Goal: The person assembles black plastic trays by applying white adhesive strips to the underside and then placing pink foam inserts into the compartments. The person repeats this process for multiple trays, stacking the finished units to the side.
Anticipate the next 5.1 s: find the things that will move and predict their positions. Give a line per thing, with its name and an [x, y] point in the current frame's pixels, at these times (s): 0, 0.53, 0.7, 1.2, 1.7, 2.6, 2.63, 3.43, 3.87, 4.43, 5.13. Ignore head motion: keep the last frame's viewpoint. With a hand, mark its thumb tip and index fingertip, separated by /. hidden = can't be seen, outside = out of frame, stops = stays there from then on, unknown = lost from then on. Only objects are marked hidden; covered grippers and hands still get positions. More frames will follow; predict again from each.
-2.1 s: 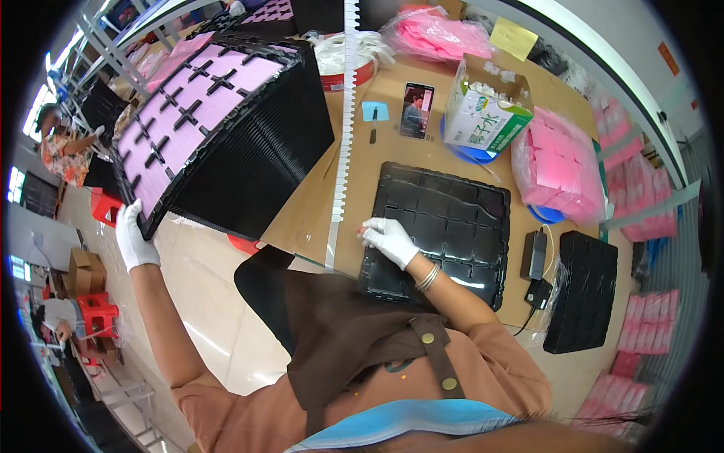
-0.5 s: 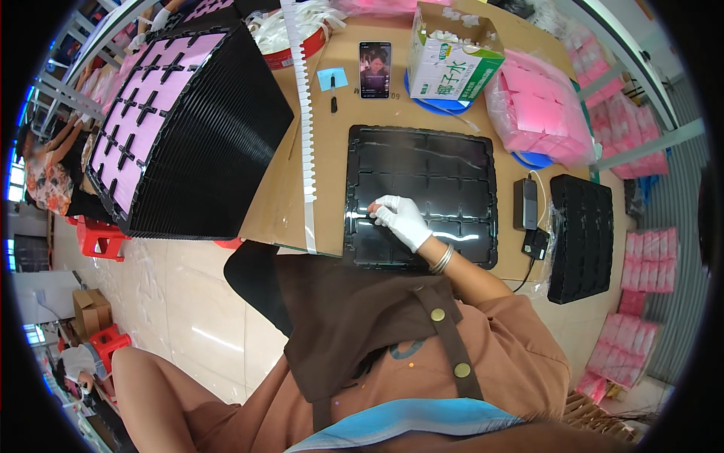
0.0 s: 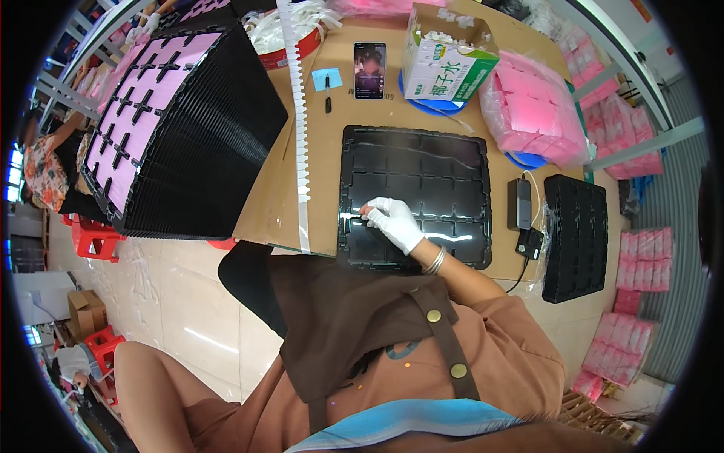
white adhesive tab strip: [301, 119] [301, 119] [301, 119] [301, 119] [290, 111] [283, 126] [282, 127] [283, 141] [296, 125] stops
right hand: [367, 209]/[362, 212] [346, 227]/[342, 223] [310, 269]/[306, 260] [305, 286]/[311, 286] [322, 210]/[319, 210] [374, 145]/[378, 138] [369, 147]/[373, 139] [370, 232]/[369, 225] [361, 210]/[361, 209] [466, 147]/[470, 141] [406, 204]/[409, 202]

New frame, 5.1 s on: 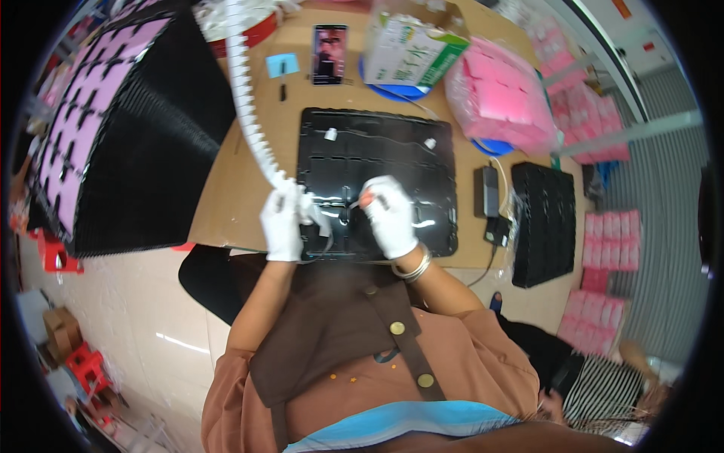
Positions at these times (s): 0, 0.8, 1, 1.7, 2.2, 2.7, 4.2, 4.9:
white adhesive tab strip: [248, 119] [242, 97] [240, 93] [244, 83] [238, 97] [238, 96] [211, 162] [211, 156]
small white adhesive tab: [430, 143] [430, 143] [430, 143] [430, 145] [402, 142] hidden hidden hidden
left hand: [292, 186]/[297, 182] [302, 207]/[304, 207] [301, 209]/[303, 206] [307, 209]/[310, 211] [309, 208]/[311, 213] [312, 209]/[312, 219] [264, 208]/[270, 201] [262, 209]/[267, 204]
right hand: [369, 199]/[372, 197] [440, 225]/[442, 224] [438, 158]/[436, 156] [435, 141]/[436, 141] [407, 140]/[404, 141] [343, 130]/[343, 129] [336, 234]/[339, 231] [336, 231]/[339, 231]

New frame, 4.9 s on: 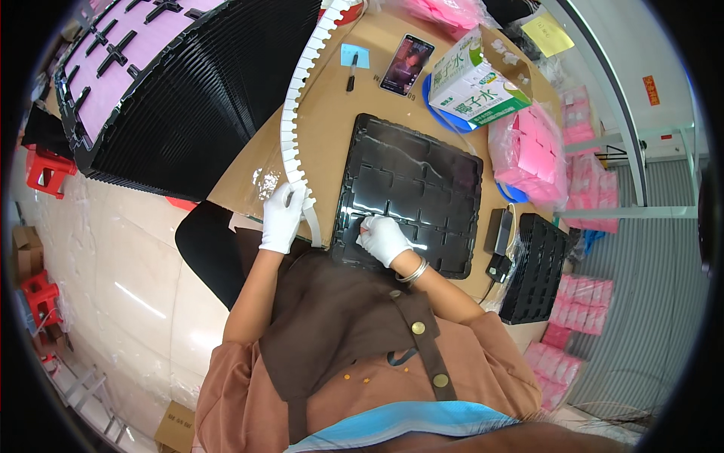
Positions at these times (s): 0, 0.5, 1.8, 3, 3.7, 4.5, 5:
white adhesive tab strip: [288, 119] [297, 80] [394, 48] stops
pink foam insert sheet: hidden hidden [567, 159] [417, 201] [408, 202] [418, 201] [418, 205]
left hand: [302, 190]/[306, 187] [285, 197]/[287, 194] [493, 194]/[494, 194] [350, 228]/[333, 192] [395, 171]/[385, 138] [348, 268]/[360, 236] [333, 245]/[325, 225]
right hand: [364, 233]/[365, 233] [474, 118]/[475, 118] [542, 181]/[544, 178] [452, 236]/[454, 236] [459, 162]/[457, 159] [446, 238]/[443, 246] [471, 232]/[474, 234]

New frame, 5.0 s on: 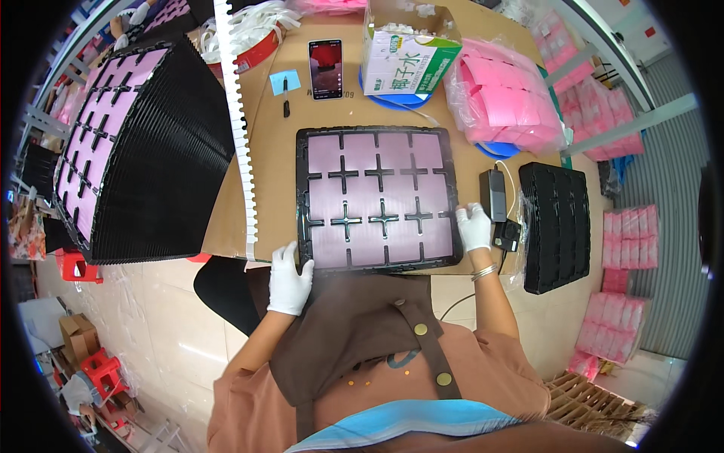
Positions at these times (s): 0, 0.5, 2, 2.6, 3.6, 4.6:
white adhesive tab strip: [240, 130] [240, 130] [257, 115] [222, 144] [228, 150] [228, 151]
black plastic tray: [378, 199] [340, 167] [106, 137] stops
pink foam insert sheet: [378, 199] [342, 166] [106, 137] stops
left hand: [312, 262]/[299, 245] [246, 277]/[235, 265] [77, 238]/[61, 245] [253, 197]/[258, 204] [264, 206]/[267, 210] [271, 211]/[275, 207]
right hand: [460, 206]/[466, 206] [483, 187]/[475, 180] [270, 181]/[268, 182] [281, 214]/[282, 209] [294, 200]/[296, 193] [298, 218]/[297, 216]

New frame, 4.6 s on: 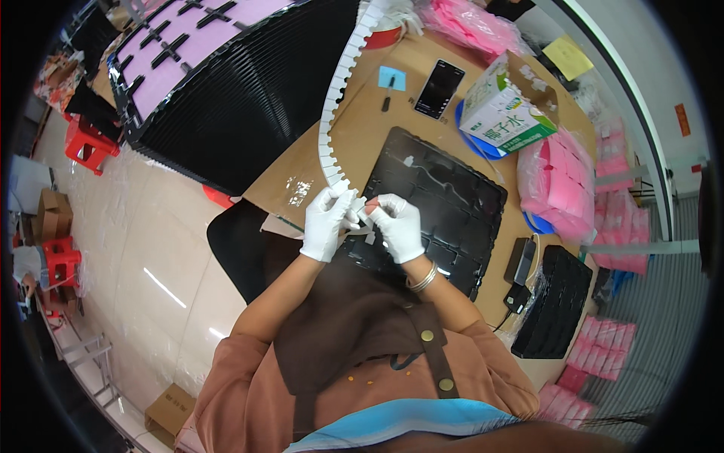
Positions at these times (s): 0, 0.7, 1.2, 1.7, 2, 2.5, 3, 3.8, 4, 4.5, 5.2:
white adhesive tab strip: [328, 113] [350, 105] [347, 109] [319, 109] [346, 89] [353, 106] stops
small white adhesive tab: hidden [487, 198] [488, 200] [488, 200] [488, 200] [488, 200] [488, 200] [489, 204] [487, 208] [485, 213] [413, 175]
left hand: [349, 191]/[351, 189] [370, 184]/[372, 184] [377, 194]/[378, 189] [343, 188]/[344, 184] [324, 204]/[318, 208] [295, 197]/[289, 200] [361, 230]/[361, 219] [359, 229]/[359, 222] [359, 229]/[359, 222] [355, 233]/[355, 226] [357, 238]/[357, 235]
right hand: [370, 209]/[369, 206] [487, 192]/[495, 188] [391, 214]/[394, 211] [477, 261]/[476, 259] [466, 271]/[467, 271] [465, 270]/[468, 270] [490, 222]/[489, 222] [491, 205]/[491, 207] [492, 207]/[491, 208] [489, 213]/[489, 213] [423, 173]/[418, 172]

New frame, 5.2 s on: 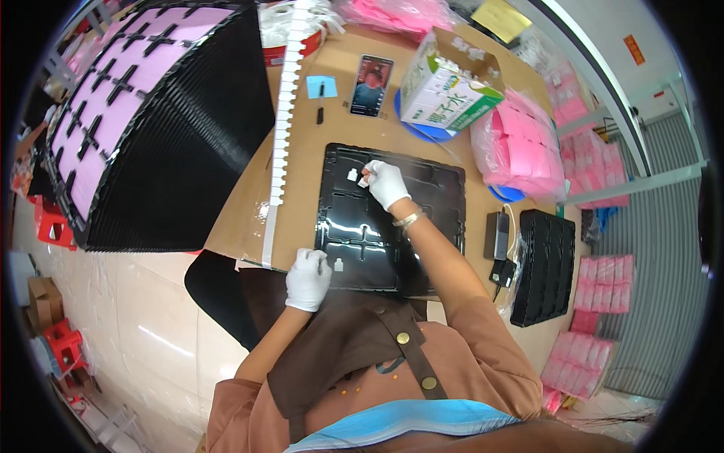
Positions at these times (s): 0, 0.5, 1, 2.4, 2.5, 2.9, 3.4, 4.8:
left hand: [324, 260]/[323, 257] [326, 263]/[326, 258] [326, 264]/[324, 259] [324, 262]/[324, 257] [323, 261]/[323, 256] [323, 263]/[323, 259] [324, 262]/[323, 258] [312, 258]/[310, 250]
right hand: [374, 176]/[368, 175] [356, 175]/[357, 172] [354, 173]/[355, 173] [477, 68]/[473, 63] [448, 109]/[443, 105] [348, 264]/[340, 262] [344, 263]/[343, 259] [514, 149]/[520, 147]

